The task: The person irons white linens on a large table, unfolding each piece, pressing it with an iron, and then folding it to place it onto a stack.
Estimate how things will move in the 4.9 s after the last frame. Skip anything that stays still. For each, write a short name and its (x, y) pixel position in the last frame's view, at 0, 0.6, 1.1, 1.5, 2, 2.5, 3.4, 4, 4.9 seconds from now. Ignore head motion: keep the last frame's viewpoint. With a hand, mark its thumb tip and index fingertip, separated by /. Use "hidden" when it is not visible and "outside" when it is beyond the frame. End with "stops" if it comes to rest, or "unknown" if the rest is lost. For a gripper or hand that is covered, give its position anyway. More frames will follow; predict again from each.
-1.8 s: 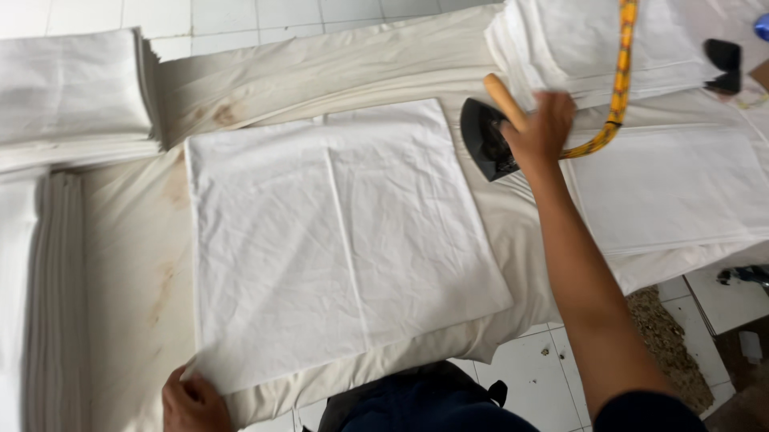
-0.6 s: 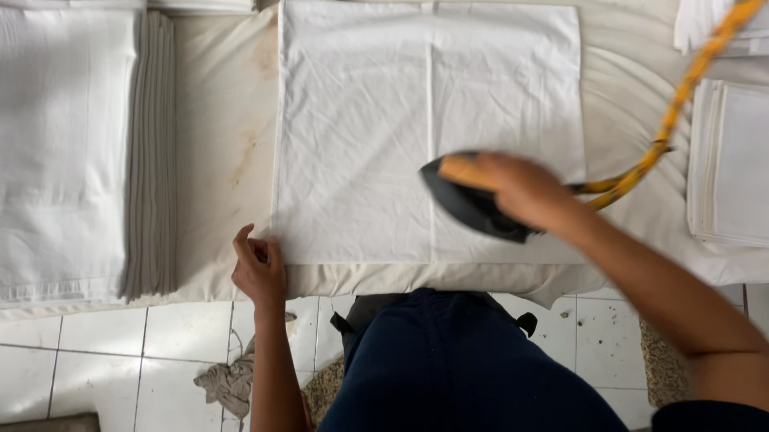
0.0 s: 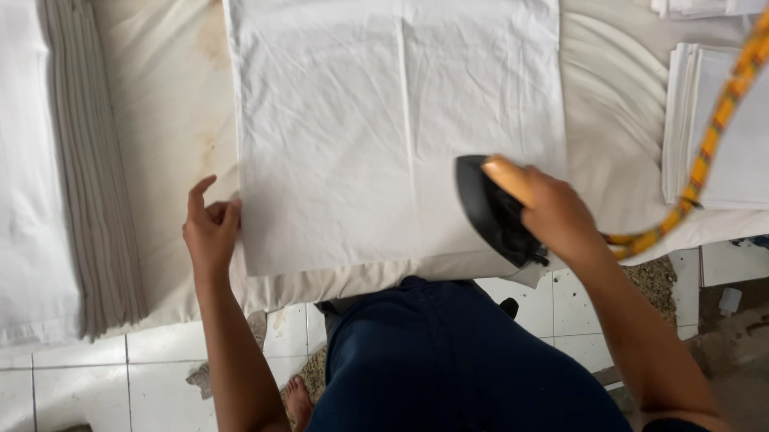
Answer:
black iron with wooden handle: (505, 209) (537, 80) (545, 22) (505, 149) outside (476, 166) (316, 45) (467, 163) (439, 219)
white square linen: (402, 126) (405, 135) (402, 140) (405, 139) (411, 130) (399, 121) (391, 144) (379, 120) (389, 123)
left hand: (235, 202)/(214, 180) (239, 36)/(214, 7) outside outside outside (242, 166)/(213, 132) (241, 248)/(222, 230) (240, 250)/(223, 230) (246, 262)/(232, 242)
right hand: (527, 206)/(511, 180) (565, 60)/(567, 46) outside (533, 141)/(512, 112) outside (493, 153)/(478, 133) (305, 25)/outside (463, 157)/(477, 133) (443, 216)/(440, 188)

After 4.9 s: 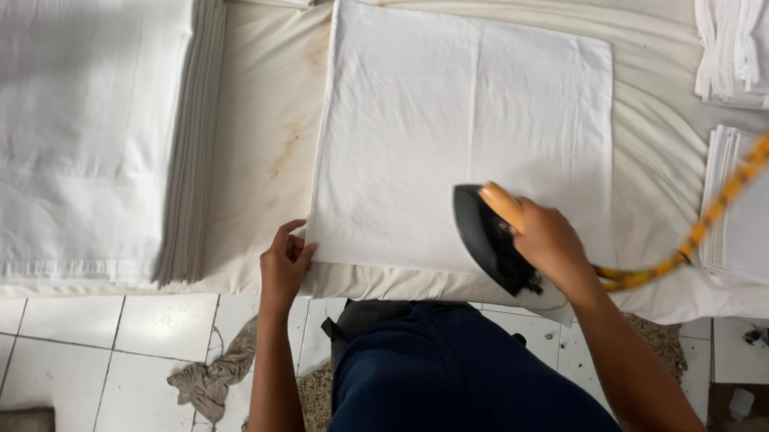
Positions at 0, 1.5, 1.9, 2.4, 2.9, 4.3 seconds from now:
black iron with wooden handle: (499, 236) (686, 190) (692, 193) stops
white square linen: (466, 144) (494, 155) (494, 155) (520, 179) (503, 101) (488, 84)
left hand: (310, 245)/(302, 225) (470, 278)/(488, 233) (478, 258)/(502, 233) (341, 280)/(373, 260) outside (313, 78)/(309, 82)
right hand: (510, 230)/(508, 207) (718, 186)/(734, 164) (526, 271)/(518, 233) (693, 307)/(653, 280) (690, 50)/(694, 33) (661, 122)/(671, 118)

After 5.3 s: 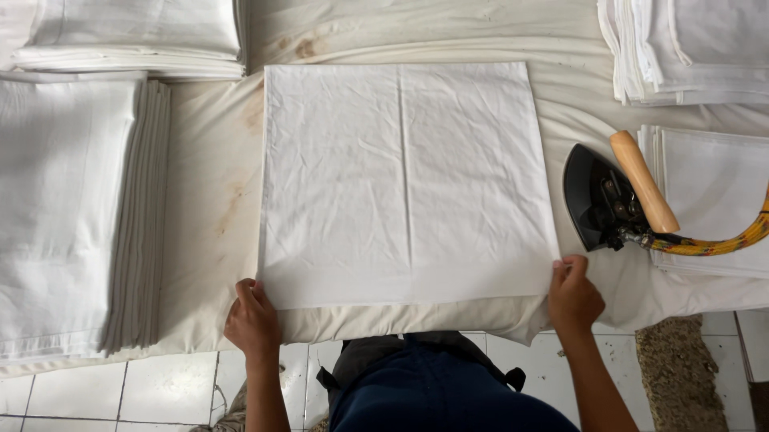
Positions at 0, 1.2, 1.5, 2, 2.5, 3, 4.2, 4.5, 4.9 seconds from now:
black iron with wooden handle: (613, 196) (509, 213) (380, 269) (491, 245) (445, 241) (501, 124) (392, 73) (396, 94) (470, 227)
white square linen: (405, 182) (404, 181) (406, 179) (402, 176) (400, 174) (403, 175) (396, 182) (393, 183) (373, 178)
left hand: (248, 283)/(252, 289) (249, 286)/(248, 291) (252, 286)/(252, 290) (260, 277)/(258, 302) (252, 276)/(262, 296) (252, 279)/(263, 298) (246, 276)/(257, 298) (245, 278)/(255, 302) (234, 276)/(243, 299)
right hand: (561, 261)/(567, 263) (531, 209)/(513, 174) (382, 271)/(354, 248) (500, 235)/(493, 205) (463, 240)/(427, 215) (516, 109)/(510, 92) (395, 50)/(387, 40) (399, 76)/(397, 65) (489, 218)/(467, 201)

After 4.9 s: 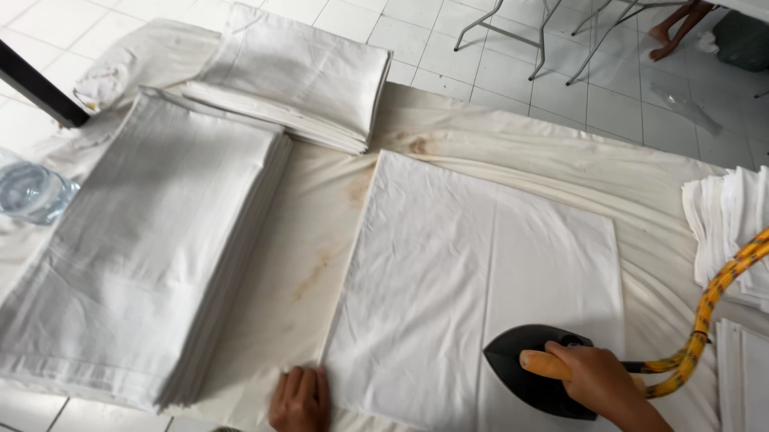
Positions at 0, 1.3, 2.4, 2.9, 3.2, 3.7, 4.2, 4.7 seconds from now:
black iron with wooden handle: (543, 370) (575, 413) (392, 393) (463, 416) (632, 429) (722, 406) (738, 406) (738, 406)
white square linen: (483, 306) (480, 317) (484, 311) (501, 317) (491, 315) (505, 319) (474, 298) (472, 292)
left hand: (316, 363)/(315, 390) (312, 373)/(310, 400) (296, 382)/(298, 385) (383, 409)/(357, 360) (403, 404)/(372, 359) outside/(565, 418) outside (527, 431)/(537, 395)
right hand: (567, 369)/(543, 341) (582, 399)/(588, 382) (388, 396)/(376, 369) (440, 407)/(438, 378) (659, 426)/(621, 368) (725, 376)/(738, 335) (606, 262)/(619, 262) (565, 204)/(575, 202)

